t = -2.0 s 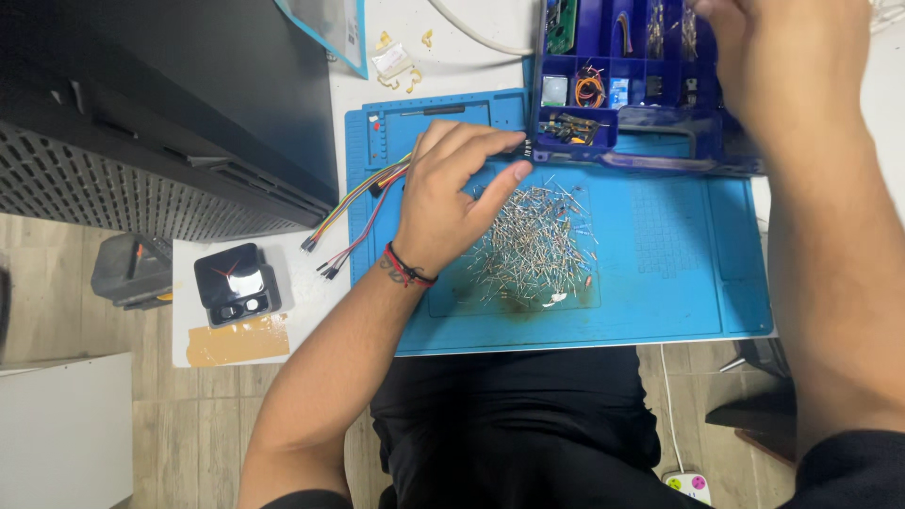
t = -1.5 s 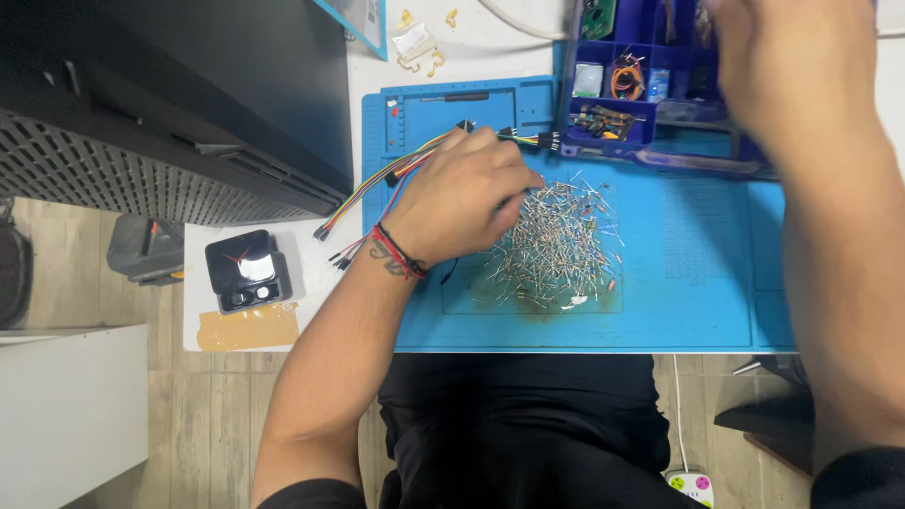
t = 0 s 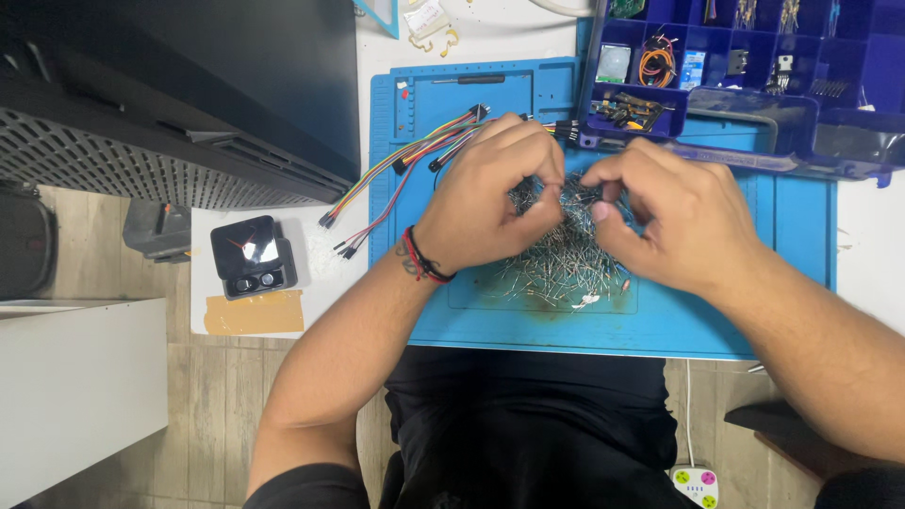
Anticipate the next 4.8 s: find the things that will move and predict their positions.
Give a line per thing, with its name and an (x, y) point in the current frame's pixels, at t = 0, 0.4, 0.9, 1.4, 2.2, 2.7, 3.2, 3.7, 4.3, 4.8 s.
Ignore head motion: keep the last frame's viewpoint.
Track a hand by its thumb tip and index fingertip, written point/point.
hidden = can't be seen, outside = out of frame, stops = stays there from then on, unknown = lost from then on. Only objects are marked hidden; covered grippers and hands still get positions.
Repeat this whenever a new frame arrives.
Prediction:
small wire-lead resistor: (571, 188) (583, 180) (604, 184) (601, 179) (604, 181) (608, 179) (607, 177) (606, 185) (602, 179) (605, 167)
left hand: (552, 188)/(544, 193) (571, 181)/(562, 188) (595, 189)/(601, 180) (600, 193)/(604, 164) (591, 185)/(605, 179) (594, 189)/(608, 181) (591, 183)/(604, 176) (591, 186)/(605, 185) (593, 182)/(602, 175) (589, 180)/(585, 151)
right hand: (595, 203)/(591, 182) (591, 189)/(602, 181) (607, 175)/(613, 175) (614, 165)/(619, 166) (612, 166)/(613, 171) (609, 169)/(615, 170) (608, 167)/(616, 165) (607, 172)/(609, 178) (608, 169)/(613, 173) (623, 157)/(631, 153)

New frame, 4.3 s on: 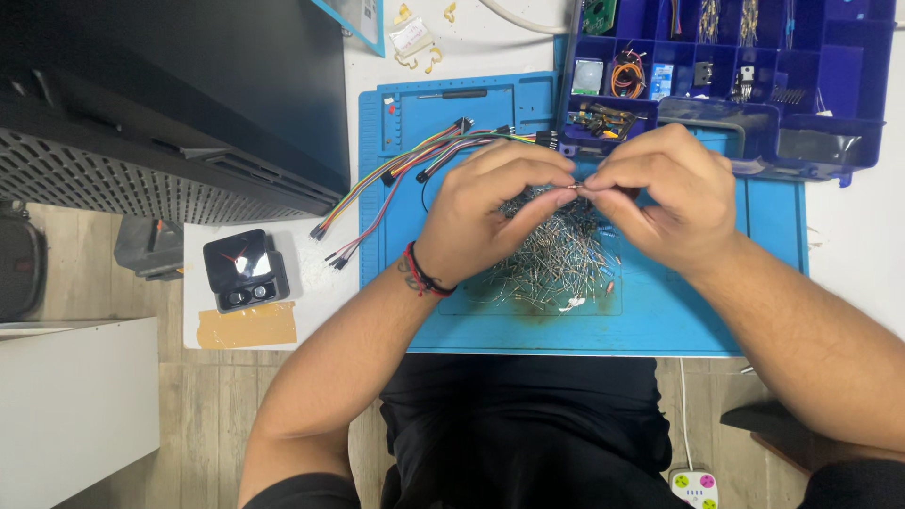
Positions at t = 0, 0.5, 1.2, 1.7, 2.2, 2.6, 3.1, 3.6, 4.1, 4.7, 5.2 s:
small wire-lead resistor: hidden hidden hidden hidden hidden (557, 213) (569, 204) (572, 195) (580, 192) (580, 193) (581, 205)
left hand: (569, 188)/(577, 182) (567, 187)/(562, 159) (558, 181)/(550, 168) (531, 227)/(551, 198) (544, 227)/(548, 209) (539, 225)/(537, 212) (555, 208)/(550, 204) (567, 200)/(568, 193) (566, 197)/(570, 192) (562, 190)/(565, 184) (570, 203)/(574, 197)
right hand: (584, 176)/(589, 180) (599, 165)/(606, 160) (788, 3)/(793, 15) (762, 18)/(783, 27) (580, 210)/(576, 199) (571, 216)/(588, 222) (573, 212)/(584, 206) (583, 184)/(593, 188) (583, 186)/(601, 187) (579, 191)/(594, 187) (586, 195)/(594, 201)

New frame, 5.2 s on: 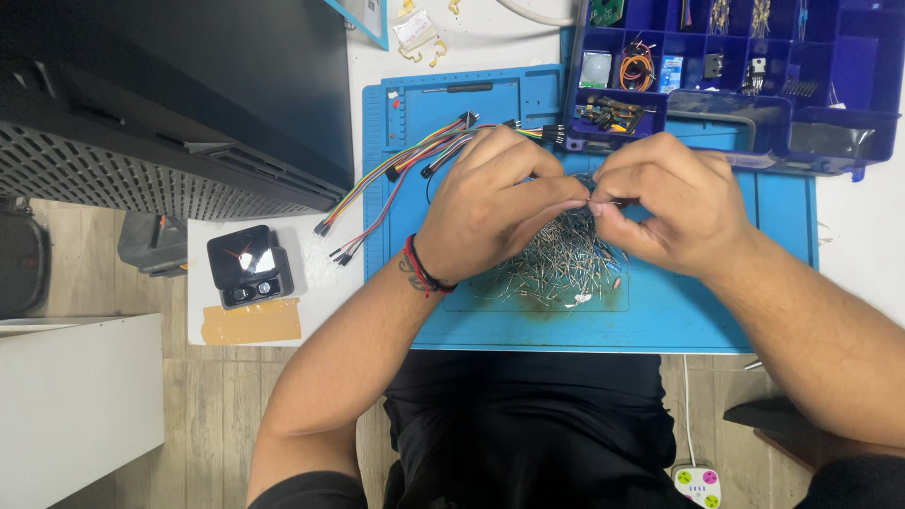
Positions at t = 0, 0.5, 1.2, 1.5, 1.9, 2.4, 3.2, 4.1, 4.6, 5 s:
left hand: (579, 198)/(583, 192) (578, 197)/(584, 188) (579, 196)/(574, 195) (580, 201)/(572, 196) (580, 198)/(573, 192) (572, 190)/(566, 184) (572, 177)/(569, 146) (490, 177)/(522, 182) (535, 230)/(546, 200) (529, 202)/(525, 205)
right hand: (595, 190)/(603, 197) (590, 198)/(601, 196) (592, 188)/(588, 189) (592, 189)/(586, 191) (584, 207)/(608, 152) (577, 208)/(597, 194) (792, 15)/(801, 42) outside/(821, 45) (655, 136)/(670, 146) (597, 283)/(580, 229)

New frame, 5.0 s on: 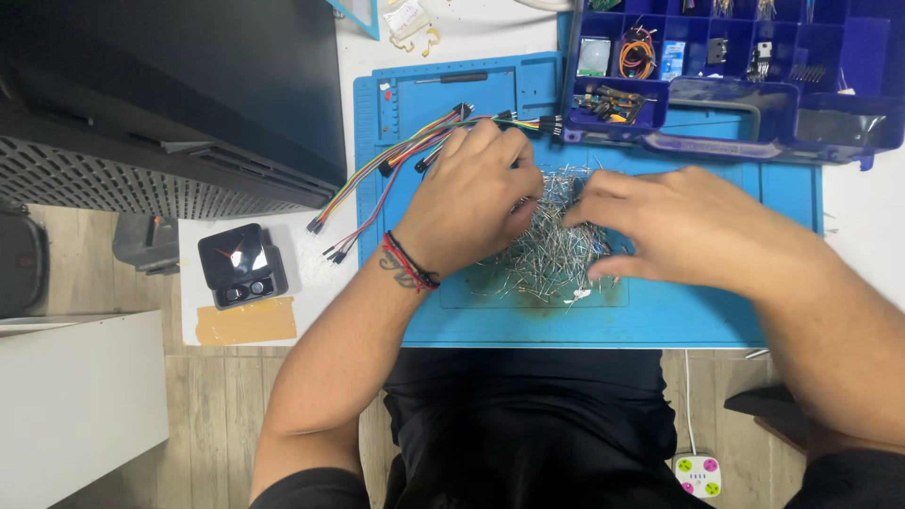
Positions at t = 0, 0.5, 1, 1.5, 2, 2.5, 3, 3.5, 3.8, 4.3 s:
left hand: (525, 197)/(522, 200) (493, 167)/(535, 152) (481, 139)/(518, 142) (574, 209)/(562, 149) (551, 191)/(547, 174) (552, 191)/(550, 182) (552, 193)/(553, 187) (540, 188)/(536, 192) (546, 194)/(543, 195) (546, 198)/(546, 193)
right hand: (596, 279)/(578, 223) (577, 220)/(541, 207) (570, 221)/(533, 219) (569, 177)/(563, 174) (561, 202)/(565, 176) (553, 196)/(561, 186) (575, 173)/(573, 179) (581, 192)/(601, 168) (561, 190)/(568, 187) (556, 194)/(563, 198)

